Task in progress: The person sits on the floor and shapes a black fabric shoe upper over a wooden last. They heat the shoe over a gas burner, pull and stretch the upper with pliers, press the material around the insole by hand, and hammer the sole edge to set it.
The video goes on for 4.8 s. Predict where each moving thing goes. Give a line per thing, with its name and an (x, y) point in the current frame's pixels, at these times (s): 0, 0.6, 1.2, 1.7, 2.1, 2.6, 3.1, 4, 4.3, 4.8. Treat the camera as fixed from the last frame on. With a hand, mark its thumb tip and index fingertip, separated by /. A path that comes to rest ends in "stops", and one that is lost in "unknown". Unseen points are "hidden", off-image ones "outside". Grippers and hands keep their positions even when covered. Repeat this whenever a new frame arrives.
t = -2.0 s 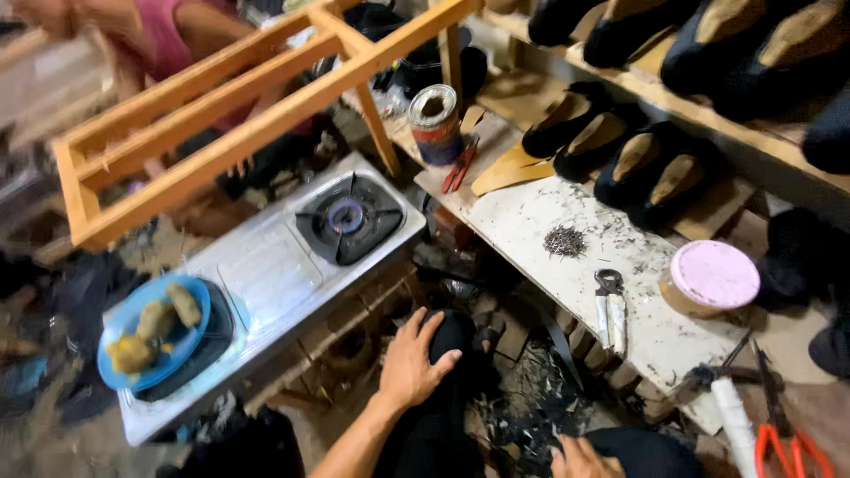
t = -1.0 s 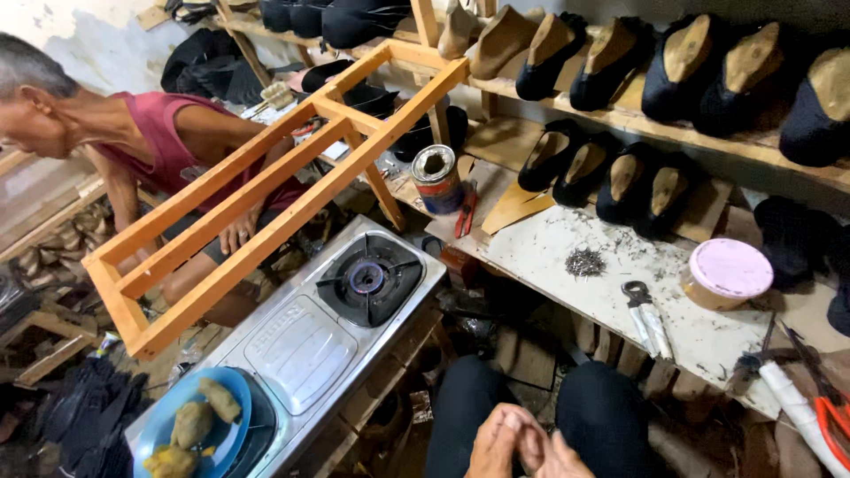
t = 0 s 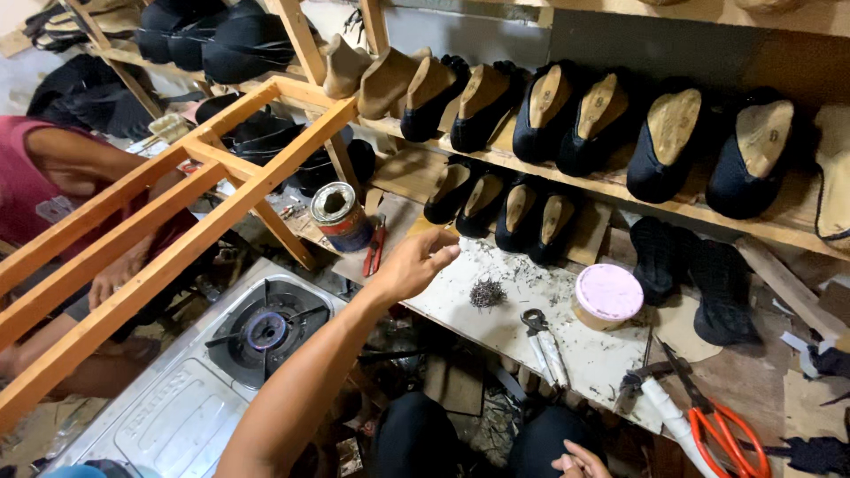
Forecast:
wooden shoe last with insole: (834, 179) (834, 179) (834, 179) (834, 179) (834, 179) outside (576, 441) (466, 477) outside outside
black fabric shoe upper: hidden hidden hidden hidden hidden hidden hidden outside outside (551, 440)
black fabric shoe upper: hidden hidden hidden hidden hidden hidden hidden outside outside (592, 409)
left hand: (456, 251)/(455, 244) (448, 373)/(445, 365) (449, 408)/(445, 391) (446, 406)/(443, 396) (447, 406)/(443, 397) (451, 413)/(443, 403) (491, 451)/(496, 405) (453, 431)/(444, 410) (432, 433)/(430, 410) outside
right hand: (544, 418)/(553, 394) (546, 443)/(546, 422) (627, 191)/(639, 148) (704, 186)/(789, 128) (707, 192)/(786, 127) (829, 238)/outside outside/(641, 476) outside outside outside

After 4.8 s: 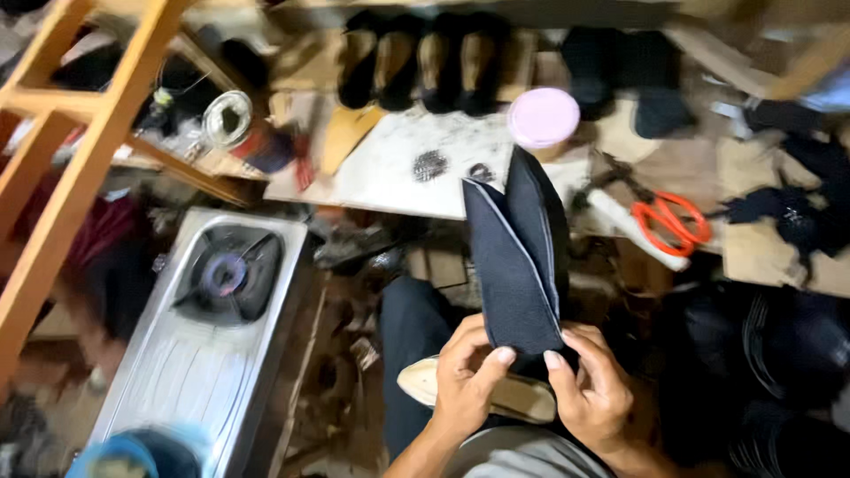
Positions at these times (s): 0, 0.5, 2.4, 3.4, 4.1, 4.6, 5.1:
wooden shoe last with insole: (478, 393) (478, 393) (455, 390) (189, 222) (186, 322) (338, 286) (469, 336)
black fabric shoe upper: (507, 272) (365, 278) outside stops
black fabric shoe upper: (539, 232) (492, 231) (55, 153) hidden hidden hidden hidden
left hand: (512, 355)/(514, 337) (373, 366)/(356, 362) (72, 141)/(22, 138) (212, 259)/(195, 253) (179, 319)/(167, 318) (341, 317)/(332, 307) (413, 332)/(398, 312)
right hand: (554, 356)/(569, 334) (555, 313)/(553, 299) (475, 384)/(457, 360) (483, 342)/(480, 311) (485, 365)/(479, 341) (435, 367)/(431, 317) (521, 356)/(486, 314)

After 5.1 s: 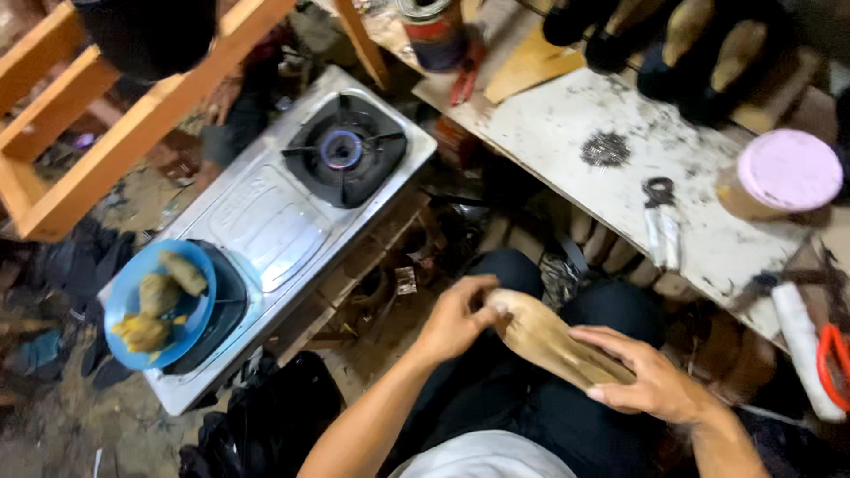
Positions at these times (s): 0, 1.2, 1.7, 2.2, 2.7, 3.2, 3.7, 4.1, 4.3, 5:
wooden shoe last with insole: (558, 348) (566, 339) (567, 339) (558, 336) (571, 344) (554, 328) (559, 326) (534, 322) (560, 343) (560, 343)
black fabric shoe upper: (149, 35) (295, 58) (466, 123) (440, 133) (353, 119) (300, 125) (301, 83) (507, 278) (543, 294) (565, 348)
left hand: (498, 308)/(490, 280) (346, 177)/(350, 163) (446, 255)/(468, 231) (414, 223)/(428, 206) (355, 186)/(364, 175) (352, 181)/(353, 164) (377, 167)/(385, 150) (560, 372)/(556, 347) (463, 312)/(435, 263) (477, 331)/(481, 319)
right hand: (591, 394)/(572, 331) (609, 366)/(611, 336) (608, 370)/(610, 341) (575, 362)/(575, 333) (616, 370)/(618, 343) (601, 364)/(602, 331) (593, 360)/(598, 327) (562, 362)/(565, 317) (584, 394)/(596, 369) (658, 431)/(658, 415)

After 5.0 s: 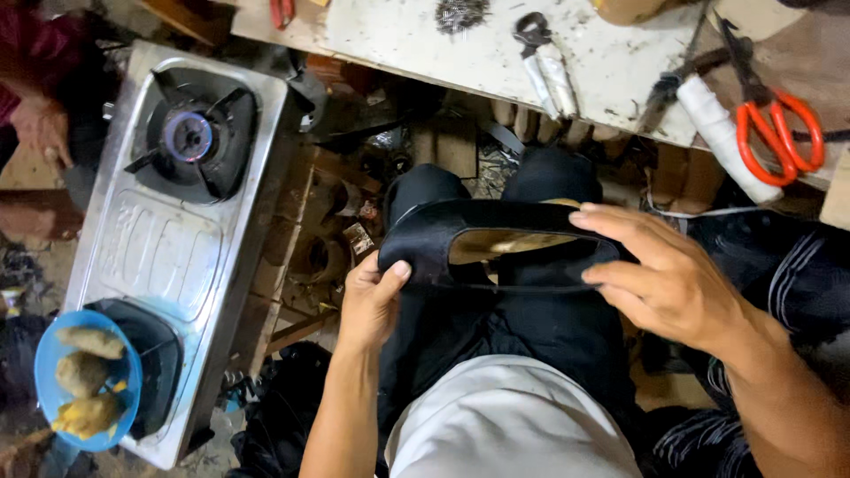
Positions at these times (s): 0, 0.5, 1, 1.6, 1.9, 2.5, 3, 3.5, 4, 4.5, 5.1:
wooden shoe last with insole: (511, 247) (506, 243) (501, 235) (500, 233) (494, 248) (494, 267) (493, 271) (529, 244) (545, 221) (529, 247) (489, 284)
black fabric shoe upper: (494, 244) (490, 237) (483, 230) (483, 228) (479, 241) (483, 250) (482, 256) (506, 241) (504, 230) (525, 234) (491, 275)
left hand: (406, 266)/(408, 252) (398, 254)/(397, 250) (401, 246)/(397, 245) (402, 238)/(399, 243) (392, 252)/(389, 255) (394, 266)/(393, 268) (389, 257)/(388, 262) (404, 259)/(404, 263) (438, 263)/(442, 262) (483, 285)/(466, 233) (481, 249)/(479, 218)
right hand: (599, 287)/(592, 273) (582, 258)/(577, 217) (581, 246)/(574, 209) (584, 240)/(575, 203) (574, 261)/(572, 213) (586, 276)/(578, 231) (587, 302)/(575, 256) (619, 253)/(617, 211) (475, 290)/(472, 266) (530, 262)/(541, 227) (498, 257)/(492, 236)

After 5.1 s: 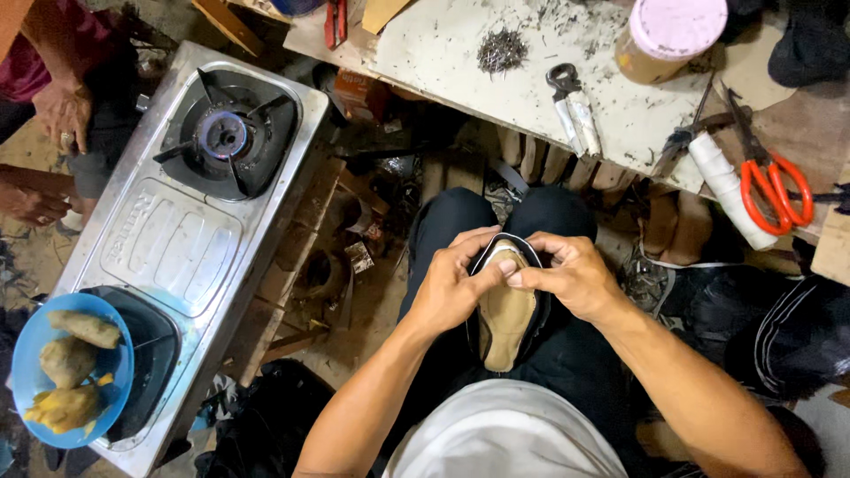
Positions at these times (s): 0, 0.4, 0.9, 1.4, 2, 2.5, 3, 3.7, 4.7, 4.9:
wooden shoe last with insole: (505, 305) (491, 294) (498, 299) (506, 301) (544, 327) (556, 341) (569, 351) (534, 322) (516, 321) (513, 327)
black fabric shoe upper: (510, 295) (495, 286) (501, 288) (510, 293) (539, 301) (546, 318) (560, 332) (534, 305) (522, 306) (518, 311)
pliers with white-wrapped handles: (572, 109) (572, 109) (610, 140) (704, 284) (604, 328) (631, 361) (665, 370) (578, 310) (571, 320) (567, 332)
left hand: (506, 267)/(504, 239) (481, 248)/(482, 232) (488, 255)/(485, 237) (500, 263)/(496, 243) (539, 302)/(538, 269) (553, 328)/(558, 297) (569, 340)/(578, 308) (532, 299)/(545, 268) (516, 270)/(522, 264) (500, 278)/(504, 268)
right hand: (518, 279)/(511, 259) (534, 173)/(545, 167) (627, 136)/(636, 105) (701, 303)/(678, 236) (579, 339)/(577, 343) (596, 354)/(606, 374) (615, 355)/(647, 385) (569, 320)/(580, 321) (545, 323)/(564, 341) (538, 331)/(557, 346)

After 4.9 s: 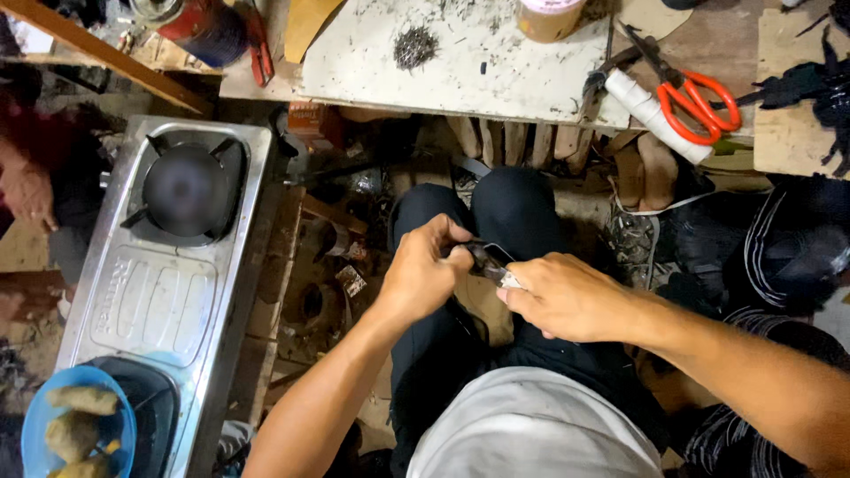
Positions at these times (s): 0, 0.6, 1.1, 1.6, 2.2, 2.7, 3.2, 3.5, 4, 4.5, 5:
wooden shoe last with insole: (485, 297) (476, 293) (472, 289) (463, 281) (507, 241) (466, 254) (481, 262) (480, 263) (469, 286) (515, 340) (521, 346)
black fabric shoe upper: (486, 281) (473, 282) (469, 279) (461, 272) (489, 249) (454, 258) (487, 279) (483, 281) (454, 276) (507, 309) (515, 313)
pliers with white-wrapped handles: (499, 272) (437, 263) (388, 267) (523, 342) (537, 328) stops
left hand: (461, 254)/(464, 244) (455, 269)/(457, 226) (445, 263)/(444, 219) (439, 257)/(428, 214) (407, 237)/(422, 204) (417, 251)/(430, 231) (432, 243)/(466, 239) (434, 245)/(468, 240) (426, 261)/(450, 243) (471, 304)/(490, 271) (468, 301)/(463, 302)
right hand: (506, 294)/(529, 305) (489, 273)/(506, 273) (490, 286)/(504, 281) (559, 345)/(570, 336) (551, 292)/(562, 247) (513, 292)/(513, 242) (520, 318)/(492, 272) (517, 315)/(495, 288) (541, 321)/(527, 291) (567, 285)/(551, 271) (571, 287)/(574, 281)

